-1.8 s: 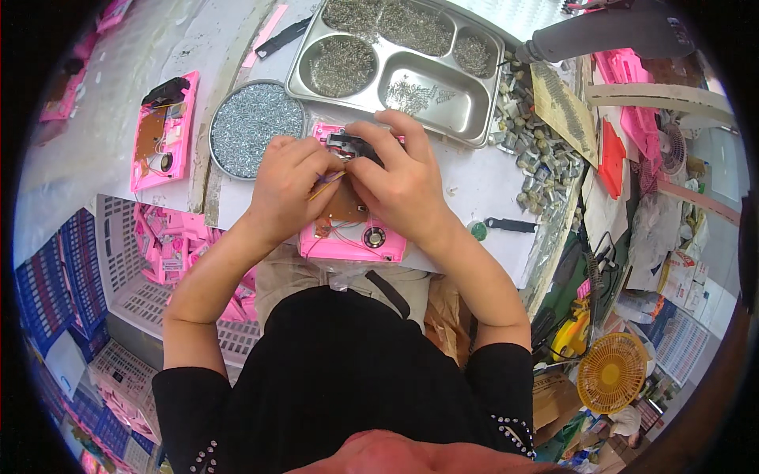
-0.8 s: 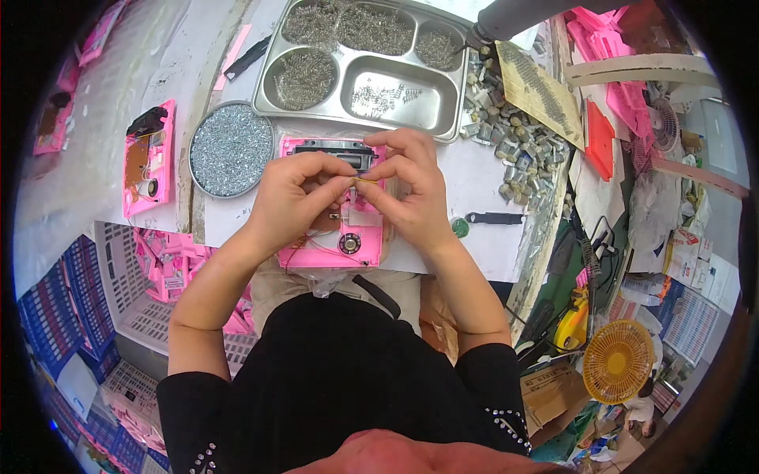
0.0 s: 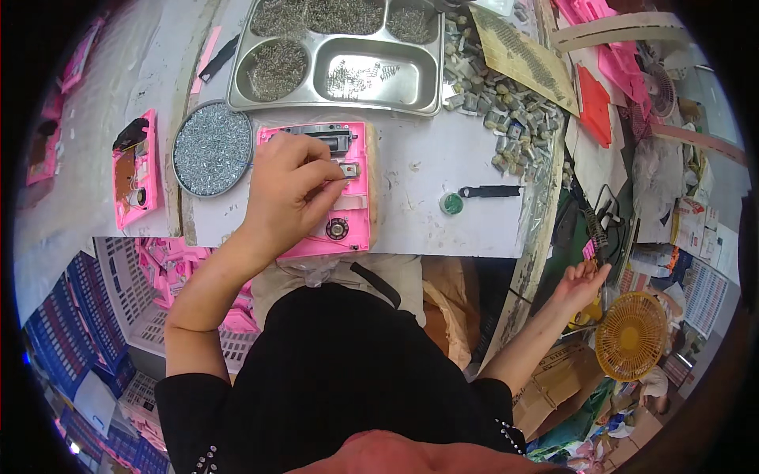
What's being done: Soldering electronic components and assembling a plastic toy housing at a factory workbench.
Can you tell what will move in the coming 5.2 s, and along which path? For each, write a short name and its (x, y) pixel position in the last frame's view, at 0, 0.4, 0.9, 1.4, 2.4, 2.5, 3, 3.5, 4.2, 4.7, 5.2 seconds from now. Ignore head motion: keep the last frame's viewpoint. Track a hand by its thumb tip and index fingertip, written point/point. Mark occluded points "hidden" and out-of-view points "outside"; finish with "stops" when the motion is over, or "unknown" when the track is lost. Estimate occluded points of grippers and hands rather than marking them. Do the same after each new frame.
black soldering iron: (596, 251) (584, 287) (428, 228) (421, 221) (414, 226) (414, 227) (425, 223) (418, 230) (409, 235) stops
right hand: (607, 265)/(597, 265) (599, 306)/(592, 293) (417, 244)/(431, 225) (406, 232)/(421, 214) (401, 238)/(416, 224) (401, 238)/(417, 223) (410, 235)/(427, 220) (404, 245)/(418, 228) (398, 245)/(408, 235) stops

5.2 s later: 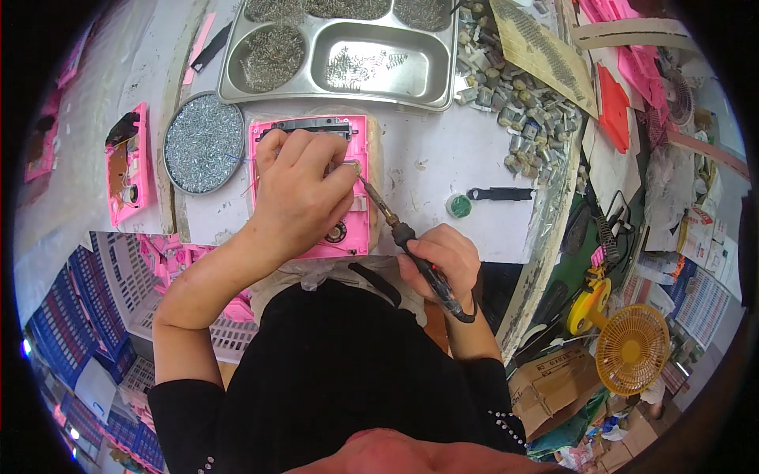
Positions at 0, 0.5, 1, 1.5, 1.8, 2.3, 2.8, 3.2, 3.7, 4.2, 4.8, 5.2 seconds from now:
black soldering iron: (413, 246) (417, 245) (435, 238) (425, 203) (353, 141) (348, 137) (406, 189) (394, 219) (387, 217) (393, 215) (393, 213) (390, 209)
right hand: (402, 250)/(411, 242) (404, 249)/(417, 239) (419, 245)/(435, 235) (406, 220)/(422, 188) (321, 159)/(326, 108) (315, 155)/(319, 108) (378, 198)/(393, 170) (380, 228)/(390, 209) (375, 226)/(380, 208) (383, 223)/(380, 212) (384, 222)/(381, 208) (380, 216)/(377, 203)

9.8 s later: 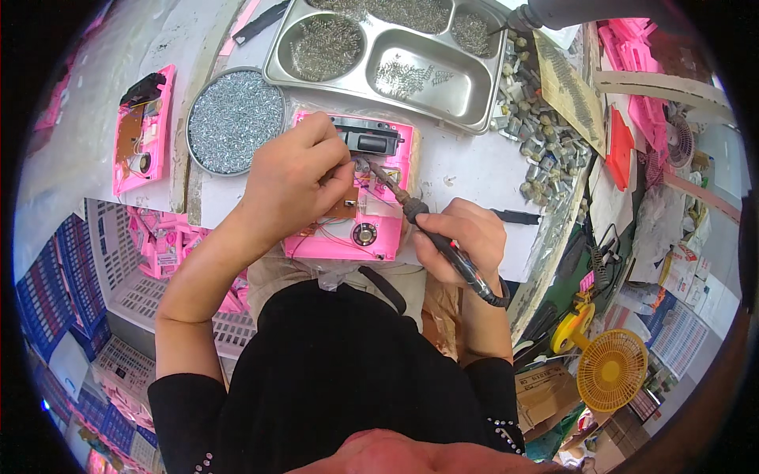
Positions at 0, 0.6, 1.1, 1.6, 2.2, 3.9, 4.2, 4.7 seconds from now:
black soldering iron: (428, 225) (425, 221) (424, 220) (427, 224) (450, 233) (452, 252) stops
left hand: (343, 166)/(338, 163) (343, 163)/(336, 162) (345, 161)/(339, 159) (345, 162)/(337, 160) (344, 162)/(334, 161) (371, 188)/(378, 180) stops
right hand: (416, 230)/(422, 217) (411, 227)/(417, 212) (412, 224)/(418, 211) (414, 228)/(421, 214) (437, 236)/(448, 226) (439, 255)/(451, 244) stops

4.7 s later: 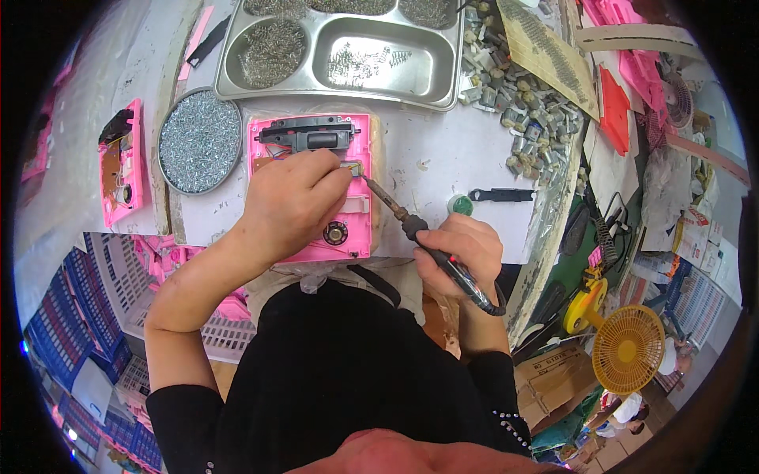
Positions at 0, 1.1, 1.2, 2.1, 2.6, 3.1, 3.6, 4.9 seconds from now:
black soldering iron: (428, 241) (427, 243) (425, 243) (437, 242) (439, 241) (451, 240) (455, 251) (424, 269)
right hand: (416, 245)/(422, 232) (415, 246)/(418, 241) (413, 246)/(417, 241) (423, 245)/(430, 234) (428, 243)/(435, 233) (439, 245)/(450, 235) (441, 253)/(452, 244) (411, 275)/(415, 261)

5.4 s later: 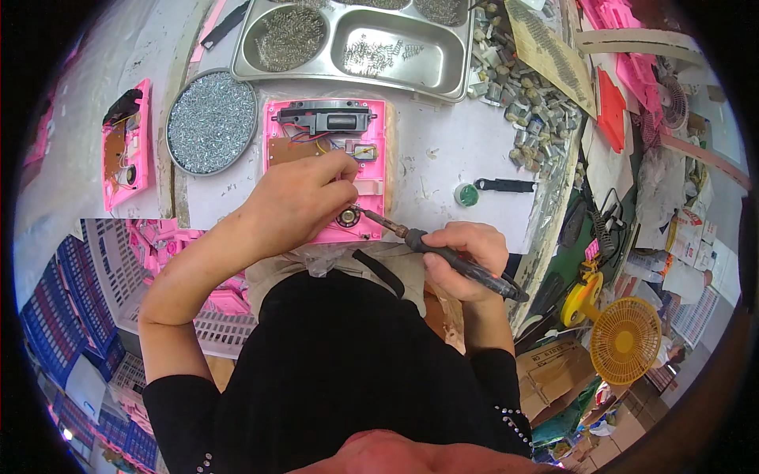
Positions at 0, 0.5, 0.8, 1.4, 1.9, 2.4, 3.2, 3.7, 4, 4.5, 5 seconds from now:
black soldering iron: (438, 250) (450, 254) (440, 254) (445, 254) (441, 253) (435, 254) (436, 250) (519, 273) (571, 299) (438, 256) (435, 249)
left hand: (344, 204)/(346, 196) (340, 211)/(346, 201) (333, 216)/(345, 203) (329, 216)/(348, 203) (330, 212)/(347, 201) (332, 216)/(347, 202) (326, 220)/(347, 204) (329, 213)/(346, 201) (329, 212)/(343, 200) (330, 213)/(344, 201) (334, 216)/(345, 203)
right hand: (423, 256)/(428, 240) (437, 260)/(443, 244) (430, 262)/(434, 245) (433, 263)/(438, 244) (429, 262)/(435, 244) (422, 260)/(428, 245) (421, 256)/(427, 240) (515, 282)/(525, 266) (571, 305)/(575, 292) (422, 260)/(428, 242) (419, 254)/(423, 238)

